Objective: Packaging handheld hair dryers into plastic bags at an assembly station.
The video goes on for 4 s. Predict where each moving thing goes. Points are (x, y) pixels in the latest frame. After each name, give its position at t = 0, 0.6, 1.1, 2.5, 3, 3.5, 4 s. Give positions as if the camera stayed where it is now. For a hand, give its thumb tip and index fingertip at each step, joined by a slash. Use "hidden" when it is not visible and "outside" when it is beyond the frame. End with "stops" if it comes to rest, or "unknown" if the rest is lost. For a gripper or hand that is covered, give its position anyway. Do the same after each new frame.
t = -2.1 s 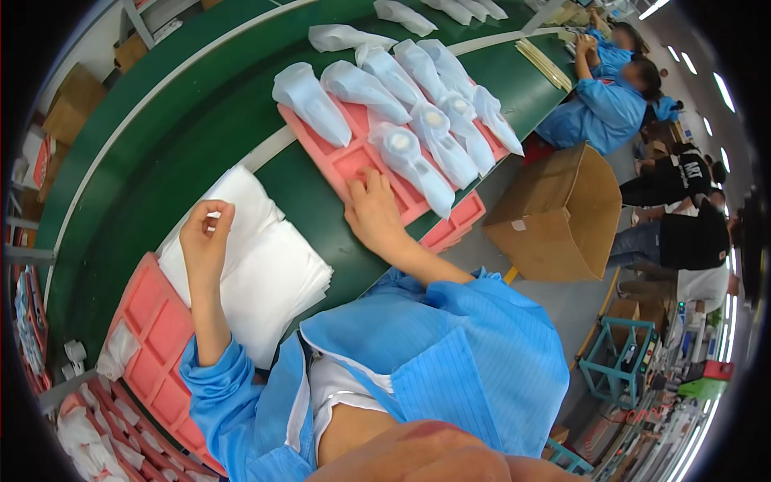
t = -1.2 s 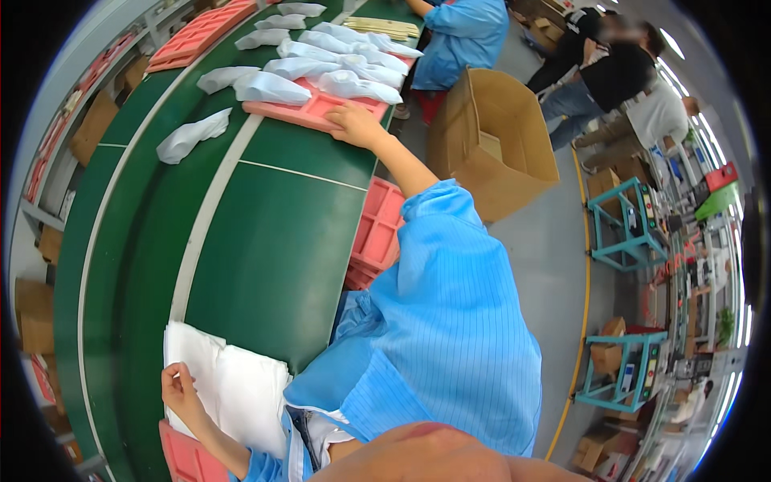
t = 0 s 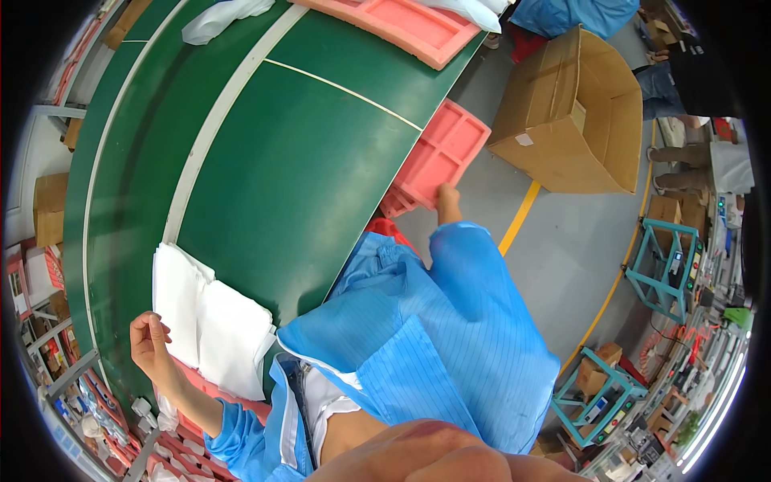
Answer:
empty pink foam tray: (438, 154) (539, 170) (375, 105) (337, 173) (287, 225) stops
left hand: (152, 317)/(154, 317) (156, 299)/(157, 296) (166, 332)/(168, 331) (223, 334)/(221, 334) (198, 322)/(197, 322) (223, 325)/(213, 324) (161, 415)/(157, 427)
right hand: (433, 185)/(433, 187) (495, 250)/(499, 243) (516, 141)/(509, 124) (429, 61)/(425, 53) (168, 258)/(154, 247) (175, 262)/(175, 262) (183, 267)/(183, 269)

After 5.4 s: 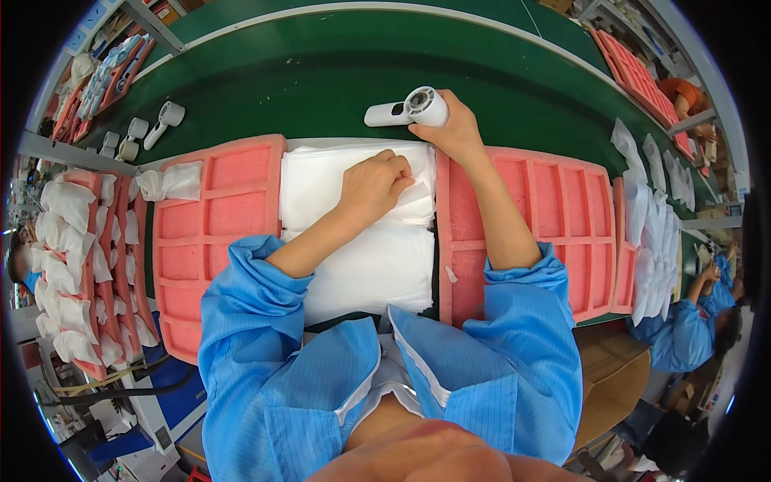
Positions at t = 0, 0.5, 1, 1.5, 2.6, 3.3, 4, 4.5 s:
white handheld dryer: (410, 111) (474, 100) (378, 115) (329, 153) (294, 144) (278, 152) (464, 63) (498, 90)
white handheld dryer: (165, 123) (165, 123) (165, 123) (165, 123) (165, 123) (165, 123) (185, 117) (328, 94)
translucent white plastic bag: (359, 183) (306, 156) (117, 173) (216, 141) (211, 162) (248, 156) (462, 61) (499, 92)
left hand: (409, 181)/(402, 176) (376, 138)/(373, 141) (332, 107)/(334, 107) (363, 138)/(360, 126) (348, 163)/(333, 91) (374, 145)/(359, 138) (238, 76)/(205, 75) (345, 103)/(332, 76)
right hand: (411, 127)/(427, 98) (506, 121)/(508, 87) (427, 141)/(431, 95) (380, 163)/(379, 113) (378, 177)/(375, 131) (381, 162)/(387, 132) (479, 96)/(490, 80) (397, 126)/(418, 78)

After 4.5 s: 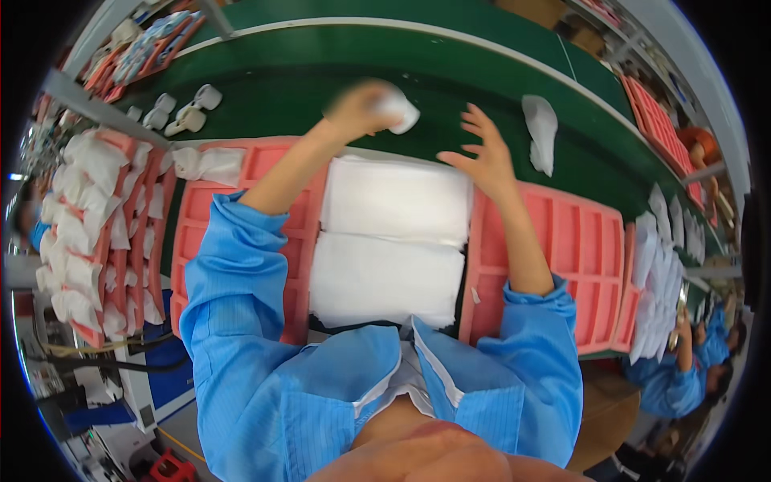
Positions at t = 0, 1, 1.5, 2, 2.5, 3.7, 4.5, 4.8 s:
white handheld dryer: (390, 111) (533, 158) (445, 164) (467, 154) (454, 150) (497, 106) (532, 139) (532, 139)
white handheld dryer: (202, 100) (202, 100) (202, 100) (202, 100) (202, 100) (224, 99) (466, 142) (470, 145)
translucent white plastic bag: (395, 199) (419, 192) (419, 133) (459, 149) (446, 146) (497, 104) (531, 139) (531, 139)
left hand: (397, 122)/(387, 93) (437, 167)/(431, 169) (425, 163)/(425, 157) (445, 191)/(462, 160) (430, 199)/(428, 148) (283, 68)/(246, 64) (461, 186)/(454, 148) (454, 207)/(444, 195)
right hand: (444, 152)/(468, 110) (532, 170)/(545, 132) (429, 182)/(434, 126) (442, 167)/(477, 121) (434, 187)/(441, 150) (500, 144)/(512, 128) (449, 155)/(466, 124) (458, 154)/(473, 126)

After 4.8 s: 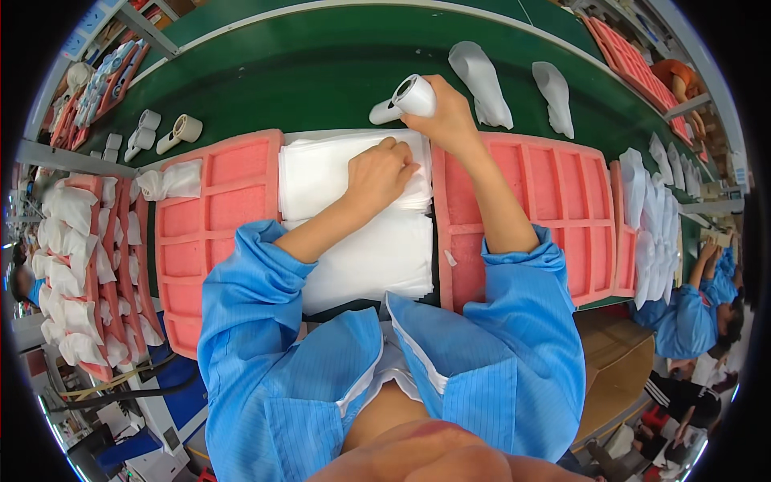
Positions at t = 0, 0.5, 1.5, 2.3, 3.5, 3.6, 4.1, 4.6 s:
white handheld dryer: (405, 101) (423, 111) (361, 127) (345, 106) (531, 96) stops
cream handheld dryer: (181, 133) (181, 133) (181, 133) (181, 133) (281, 101) (337, 96) (519, 59) (525, 63)
translucent white plastic bag: (349, 176) (362, 143) (378, 122) (350, 104) (531, 98) stops
translucent white plastic bag: hidden hidden (363, 67) (363, 67) (363, 67) (363, 67) (405, 77) (402, 75)
left hand: (416, 171)/(404, 160) (364, 123)/(366, 127) (382, 154)/(381, 101) (356, 128)/(337, 113) (295, 99)/(279, 82) (349, 102)/(333, 73) (424, 108)/(418, 98) (403, 76)/(398, 78)
right hand: (407, 116)/(419, 84) (453, 135)/(453, 86) (389, 137)/(413, 78) (399, 131)/(399, 109) (406, 111)/(415, 72) (382, 118)/(390, 75) (501, 65)/(533, 52) (504, 68)/(530, 50)

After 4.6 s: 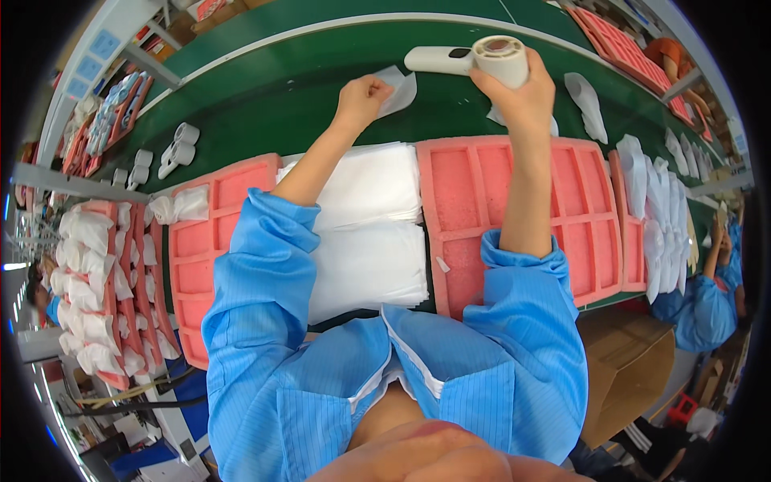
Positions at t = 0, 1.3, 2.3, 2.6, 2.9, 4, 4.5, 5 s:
cream handheld dryer: (472, 60) (354, 135) (368, 116) (346, 128) (339, 115) (167, 223) (180, 241) (180, 241)
white handheld dryer: (177, 157) (177, 157) (177, 157) (177, 157) (177, 157) (177, 157) (177, 157) (261, 129)
translucent white plastic bag: (392, 92) (334, 104) (362, 116) (345, 127) (337, 114) (171, 222) (181, 241) (181, 241)
left hand: (390, 93)/(387, 95) (343, 149)/(335, 143) (329, 157)/(299, 108) (351, 159)/(333, 149) (312, 135)/(301, 132) (145, 212)/(150, 214) (190, 175)/(167, 166) (278, 129)/(253, 112)
right hand: (475, 71)/(501, 48) (362, 147)/(355, 98) (367, 174)/(359, 134) (383, 137)/(387, 119) (364, 155)/(378, 132) (379, 145)/(371, 132) (373, 136)/(368, 129) (356, 151)/(356, 121)

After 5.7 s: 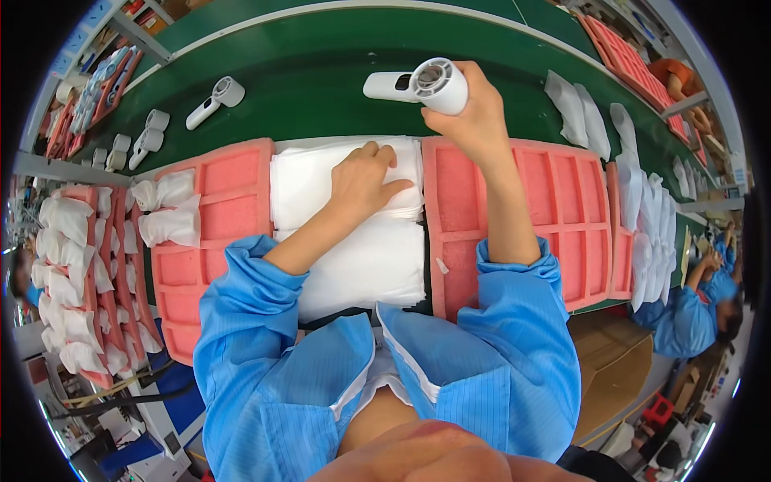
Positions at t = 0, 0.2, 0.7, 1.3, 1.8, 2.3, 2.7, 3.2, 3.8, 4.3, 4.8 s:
white handheld dryer: (419, 86) (425, 88) (416, 124) (359, 129) (322, 130) (333, 113) (336, 99) (474, 69) (493, 82) stops
white handheld dryer: (217, 100) (217, 100) (217, 100) (217, 100) (217, 100) (217, 100) (217, 100) (259, 92) (406, 71) (448, 83) (437, 103)
translucent white plastic bag: (343, 181) (344, 180) (365, 138) (345, 115) (323, 128) (332, 112) (334, 97) (472, 67) (493, 83) stops
translucent white plastic bag: hidden hidden hidden hidden hidden hidden hidden (326, 185) (326, 185) (327, 182) (342, 180)
left hand: (402, 179)/(387, 166) (396, 172)/(385, 164) (354, 136)/(354, 140) (368, 166)/(369, 150) (356, 151)/(339, 100) (345, 144)/(316, 117) (297, 94)/(289, 94) (238, 118)/(236, 102) (389, 159)/(378, 138) (405, 163)/(399, 161) (374, 144)/(375, 147)
right hand: (429, 110)/(443, 73) (444, 113)/(454, 74) (440, 150)/(432, 103) (370, 148)/(372, 82) (351, 162)/(363, 98) (377, 143)/(380, 115) (370, 143)/(378, 119) (462, 91)/(478, 62) (412, 97)/(431, 66) (472, 96)/(482, 67) (462, 125)/(473, 81)

